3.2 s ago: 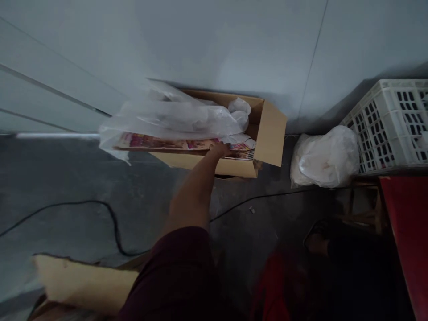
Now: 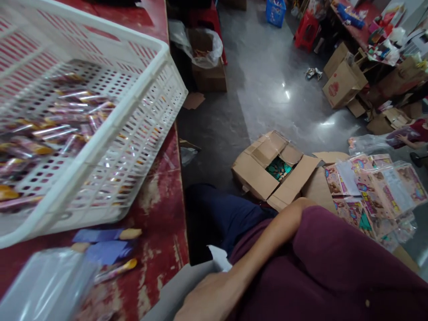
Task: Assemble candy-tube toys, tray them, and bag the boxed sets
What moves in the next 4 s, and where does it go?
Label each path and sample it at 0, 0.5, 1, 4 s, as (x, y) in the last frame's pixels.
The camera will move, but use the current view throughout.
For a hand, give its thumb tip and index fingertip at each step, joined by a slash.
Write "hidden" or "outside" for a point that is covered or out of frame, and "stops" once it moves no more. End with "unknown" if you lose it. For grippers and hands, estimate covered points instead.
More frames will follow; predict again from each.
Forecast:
white display box with tall back card: (187, 287) outside outside hidden
right hand: outside outside (173, 290)/(164, 284) (202, 258)/(204, 256)

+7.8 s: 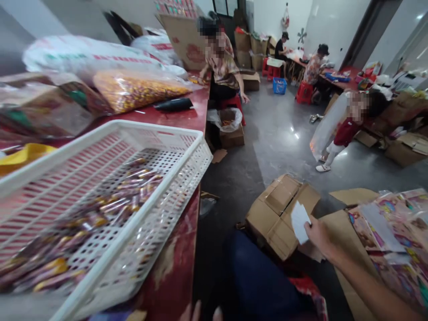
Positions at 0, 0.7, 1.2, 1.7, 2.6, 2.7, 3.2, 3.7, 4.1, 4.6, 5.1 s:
brown cardboard insert: (300, 222) outside outside outside outside outside outside outside outside hidden hidden
right hand: (307, 223)/(305, 224) (200, 281)/(208, 240) (183, 310)/(203, 282) outside/(194, 305) outside/(176, 308) outside outside outside outside unknown

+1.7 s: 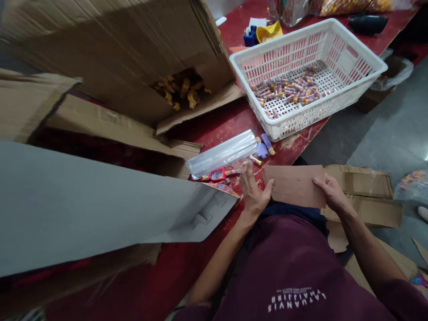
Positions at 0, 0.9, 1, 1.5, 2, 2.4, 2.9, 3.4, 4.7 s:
white display box with tall back card: (107, 203) (107, 203) (107, 203) (107, 203) (107, 203) (107, 203) (107, 203) (107, 203) (86, 272)
brown cardboard insert: (294, 185) (285, 159) (276, 160) (278, 182) (267, 191) (268, 209) (198, 211) (205, 212) (214, 214)
left hand: (276, 179)/(258, 161) (267, 169)/(271, 164) (263, 167)/(262, 162) (271, 186)/(271, 176) (269, 195)/(265, 189) (257, 207)/(250, 190) (183, 237)/(160, 235) (195, 231)/(185, 224) (221, 208)/(216, 201)
right hand: (313, 179)/(307, 175) (308, 173)/(300, 167) (296, 181)/(292, 173) (278, 191)/(279, 181) (281, 188)/(290, 161) (285, 197)/(279, 187) (231, 195)/(219, 188) (231, 190)/(218, 188) (230, 172)/(227, 163)

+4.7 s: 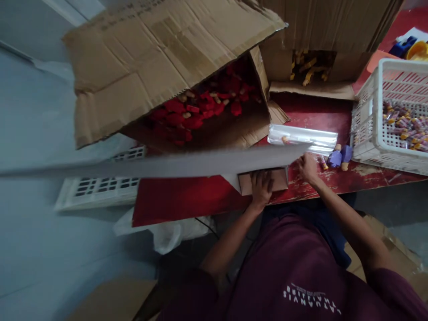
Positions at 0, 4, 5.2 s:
red guitar-shaped toy: hidden (226, 187) (197, 204)
white display box with tall back card: (214, 164) hidden (75, 155)
brown cardboard insert: (263, 181) hidden (221, 188)
right hand: (298, 161)/(299, 151) (229, 189)/(242, 177) unknown

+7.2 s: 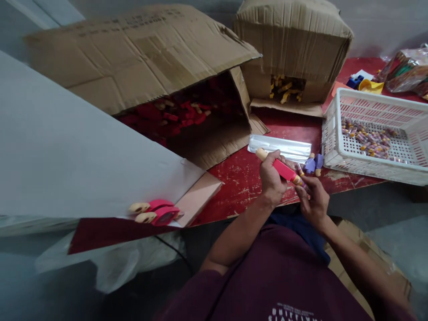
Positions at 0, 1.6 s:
red guitar-shaped toy: (284, 169) (289, 198)
left hand: (280, 148)/(277, 162) (288, 198)/(290, 191)
right hand: (299, 187)/(300, 182) (279, 203)/(290, 186)

